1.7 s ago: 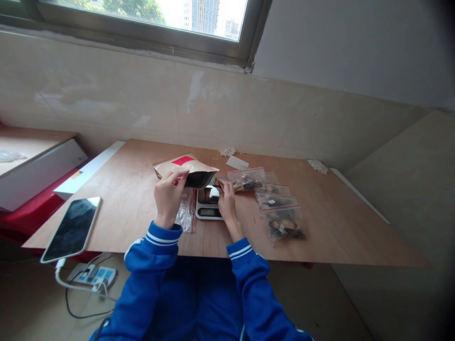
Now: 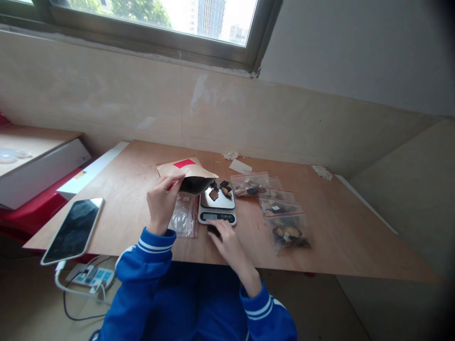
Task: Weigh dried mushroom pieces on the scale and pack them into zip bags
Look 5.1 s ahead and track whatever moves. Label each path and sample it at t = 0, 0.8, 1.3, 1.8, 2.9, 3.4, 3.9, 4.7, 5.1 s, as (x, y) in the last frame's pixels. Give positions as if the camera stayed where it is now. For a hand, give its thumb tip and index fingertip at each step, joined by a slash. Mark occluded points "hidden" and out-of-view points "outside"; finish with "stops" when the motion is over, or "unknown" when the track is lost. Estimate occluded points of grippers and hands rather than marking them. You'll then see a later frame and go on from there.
left hand: (182, 180)/(184, 176) (185, 184)/(187, 180) (182, 198)/(185, 192) (181, 198)/(184, 191) (186, 192)/(188, 187) (189, 190)/(191, 184) (188, 187)/(191, 183) (183, 187)/(186, 182) (183, 186)/(185, 183)
right hand: (212, 230)/(206, 222) (218, 201)/(208, 196) unknown

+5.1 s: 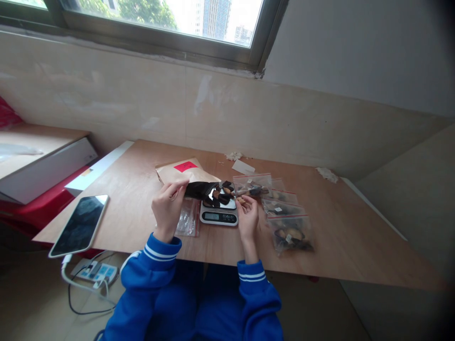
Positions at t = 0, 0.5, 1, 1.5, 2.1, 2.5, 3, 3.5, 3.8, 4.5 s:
brown paper pouch with red label: (187, 177) (186, 177) (186, 177) (187, 178) (186, 179) (185, 178) (183, 175) (182, 177) (182, 174) (173, 159)
left hand: (186, 185)/(188, 182) (186, 186)/(188, 182) (186, 186)/(188, 182) (187, 187)/(189, 183) (184, 190)/(186, 186) (181, 187)/(182, 183) (172, 182)/(172, 177) (171, 181)/(170, 176) (169, 171)/(169, 167) (142, 146)/(140, 144)
right hand: (237, 201)/(243, 197) (236, 201)/(238, 200) (235, 200)/(239, 198) (224, 205)/(217, 199) (193, 209)/(180, 199) (214, 203)/(209, 201) (220, 184)/(218, 181) (222, 187)/(215, 186) (245, 198)/(237, 196) (249, 210)/(241, 206)

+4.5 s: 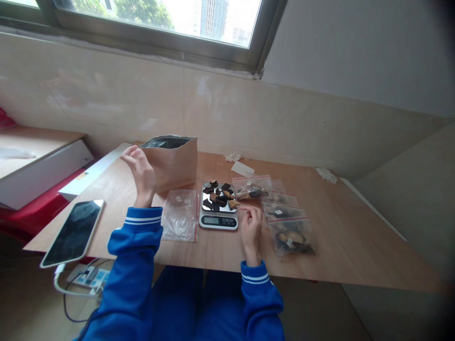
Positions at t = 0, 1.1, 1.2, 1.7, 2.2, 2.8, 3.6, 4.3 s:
clear zip bag with white sticker: (180, 214) (178, 212) (180, 206) (202, 194) (185, 196) (186, 199) (186, 202) (190, 207)
left hand: (138, 149)/(137, 147) (190, 212)/(189, 219) (192, 209)/(189, 217) (186, 202)/(183, 212) (184, 196)/(186, 204) (187, 197)/(187, 206) (190, 199)/(191, 207) (195, 201)/(196, 207)
right hand: (249, 214)/(240, 210) (235, 216)/(228, 214) (219, 216)/(215, 212) (222, 199)/(225, 212) (213, 206)/(220, 189) (222, 205)/(223, 200) (234, 201)/(231, 200) (208, 192)/(207, 194)

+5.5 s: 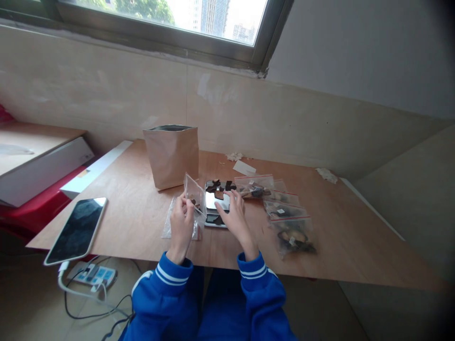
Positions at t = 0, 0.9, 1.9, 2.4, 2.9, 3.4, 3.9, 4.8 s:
left hand: (191, 200)/(193, 203) (190, 201)/(193, 204) (186, 201)/(188, 204) (188, 199)/(189, 205) (189, 199)/(190, 205) (192, 201)/(195, 202) (183, 200)/(185, 207) (189, 202)/(191, 207)
right hand: (217, 202)/(222, 193) (214, 187)/(210, 179) (215, 183)/(215, 174) (221, 191)/(222, 187) (226, 190)/(223, 191) (199, 191)/(198, 185) (208, 185)/(208, 177) (191, 186)/(196, 183)

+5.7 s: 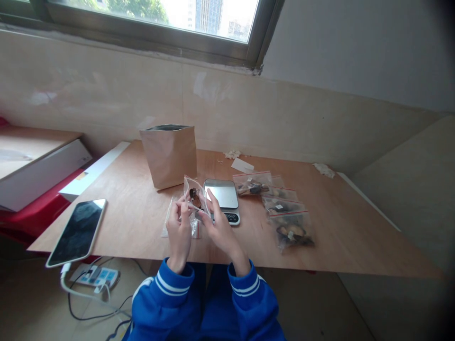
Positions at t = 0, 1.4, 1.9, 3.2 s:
clear zip bag with white sticker: (196, 200) (215, 219) (217, 220) (218, 221)
bunch of dried mushroom pieces: (196, 199) (216, 223) stops
right hand: (199, 214)/(206, 188) (237, 208)/(234, 208) stops

